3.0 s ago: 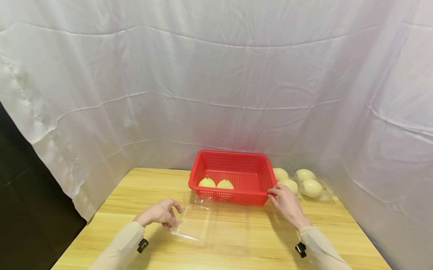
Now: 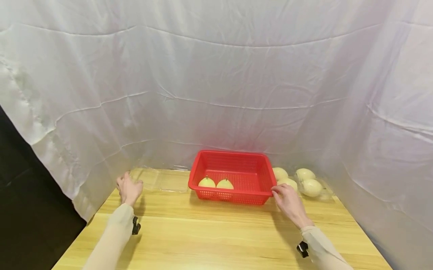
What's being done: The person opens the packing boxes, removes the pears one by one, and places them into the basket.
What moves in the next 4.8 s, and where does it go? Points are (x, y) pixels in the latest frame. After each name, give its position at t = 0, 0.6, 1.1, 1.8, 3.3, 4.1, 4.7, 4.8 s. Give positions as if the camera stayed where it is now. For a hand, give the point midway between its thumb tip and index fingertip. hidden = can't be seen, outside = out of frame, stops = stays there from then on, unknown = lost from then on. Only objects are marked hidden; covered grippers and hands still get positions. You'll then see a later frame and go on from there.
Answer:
clear plastic clamshell box with pears: (284, 181) (284, 181) (284, 181) (284, 182) (287, 196) (289, 197) (296, 206) (298, 208)
yellow pear: (279, 175) (279, 175) (279, 175) (280, 175) (282, 188) (283, 190) (287, 198) (287, 200)
left hand: (136, 176) (163, 179) (186, 182) (197, 187) stops
right hand: (273, 191) (286, 192) (288, 189) (288, 189) (301, 196) (307, 198) (315, 204) (317, 205)

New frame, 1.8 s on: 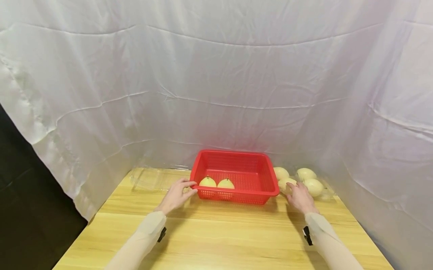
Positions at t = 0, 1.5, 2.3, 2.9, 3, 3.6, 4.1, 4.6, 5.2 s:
clear plastic clamshell box with pears: (286, 182) (289, 196) (290, 197) (297, 206) (299, 208) (296, 223) (280, 230) (274, 231) (261, 230)
yellow pear: (281, 175) (283, 188) (284, 189) (288, 198) (289, 200) (284, 222) (273, 234) (269, 235) (256, 233)
right hand: (289, 189) (302, 196) (308, 198) (316, 204) (318, 205) (309, 206) (288, 206) (274, 217) (262, 217)

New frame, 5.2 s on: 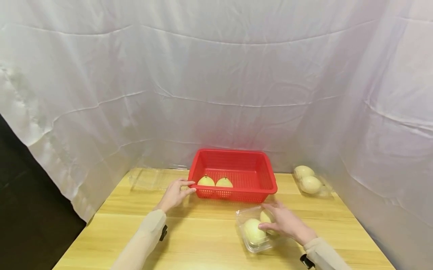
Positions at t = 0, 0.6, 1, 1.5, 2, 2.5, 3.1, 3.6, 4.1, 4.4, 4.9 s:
clear plastic clamshell box with pears: (260, 227) (242, 226) (230, 226) (229, 223) stops
yellow pear: (254, 231) (237, 232) (225, 232) (226, 231) (230, 232) (227, 231) stops
left hand: (196, 186) (197, 186) (196, 186) (196, 186) (196, 187) (200, 191) (215, 218) (215, 220) (215, 221) (215, 224) (214, 232)
right hand: (261, 215) (238, 216) (223, 222) (223, 227) (227, 231) (218, 232) stops

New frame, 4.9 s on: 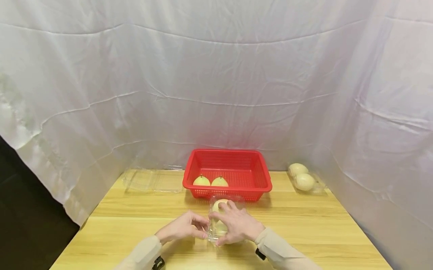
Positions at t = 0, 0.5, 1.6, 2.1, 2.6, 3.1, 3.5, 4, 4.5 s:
left hand: (210, 231) (210, 236) (210, 236) (210, 234) (206, 218) (211, 202) (212, 201) (213, 198) (209, 202)

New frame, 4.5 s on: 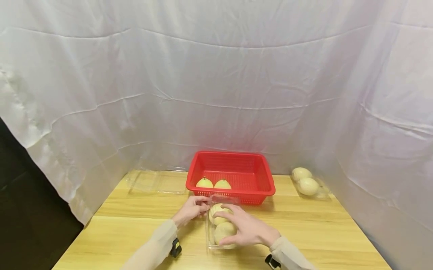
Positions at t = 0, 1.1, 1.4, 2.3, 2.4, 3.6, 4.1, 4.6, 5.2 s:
clear plastic clamshell box with pears: (225, 224) (233, 225) (236, 225) (240, 223) stops
left hand: (212, 204) (212, 205) (212, 204) (212, 203) (213, 203) (212, 202) (227, 217) (236, 226) (237, 228)
right hand: (219, 228) (259, 209) (275, 220) (274, 226) (273, 220) (256, 193) stops

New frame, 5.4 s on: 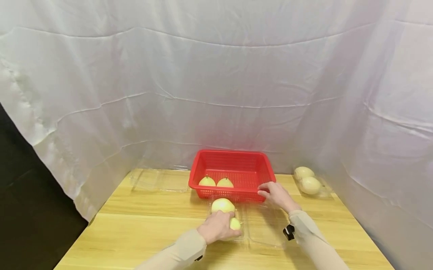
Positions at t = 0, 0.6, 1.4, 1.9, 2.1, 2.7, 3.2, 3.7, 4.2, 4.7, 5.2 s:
yellow pear: (229, 225) (229, 213) (224, 204) (214, 189) (209, 181) (202, 164) (205, 160) (209, 168) (211, 176) stops
left hand: (238, 226) (239, 216) (231, 206) (219, 189) (214, 180) (211, 163) (213, 160) (217, 168) (218, 178) (217, 184) (215, 180)

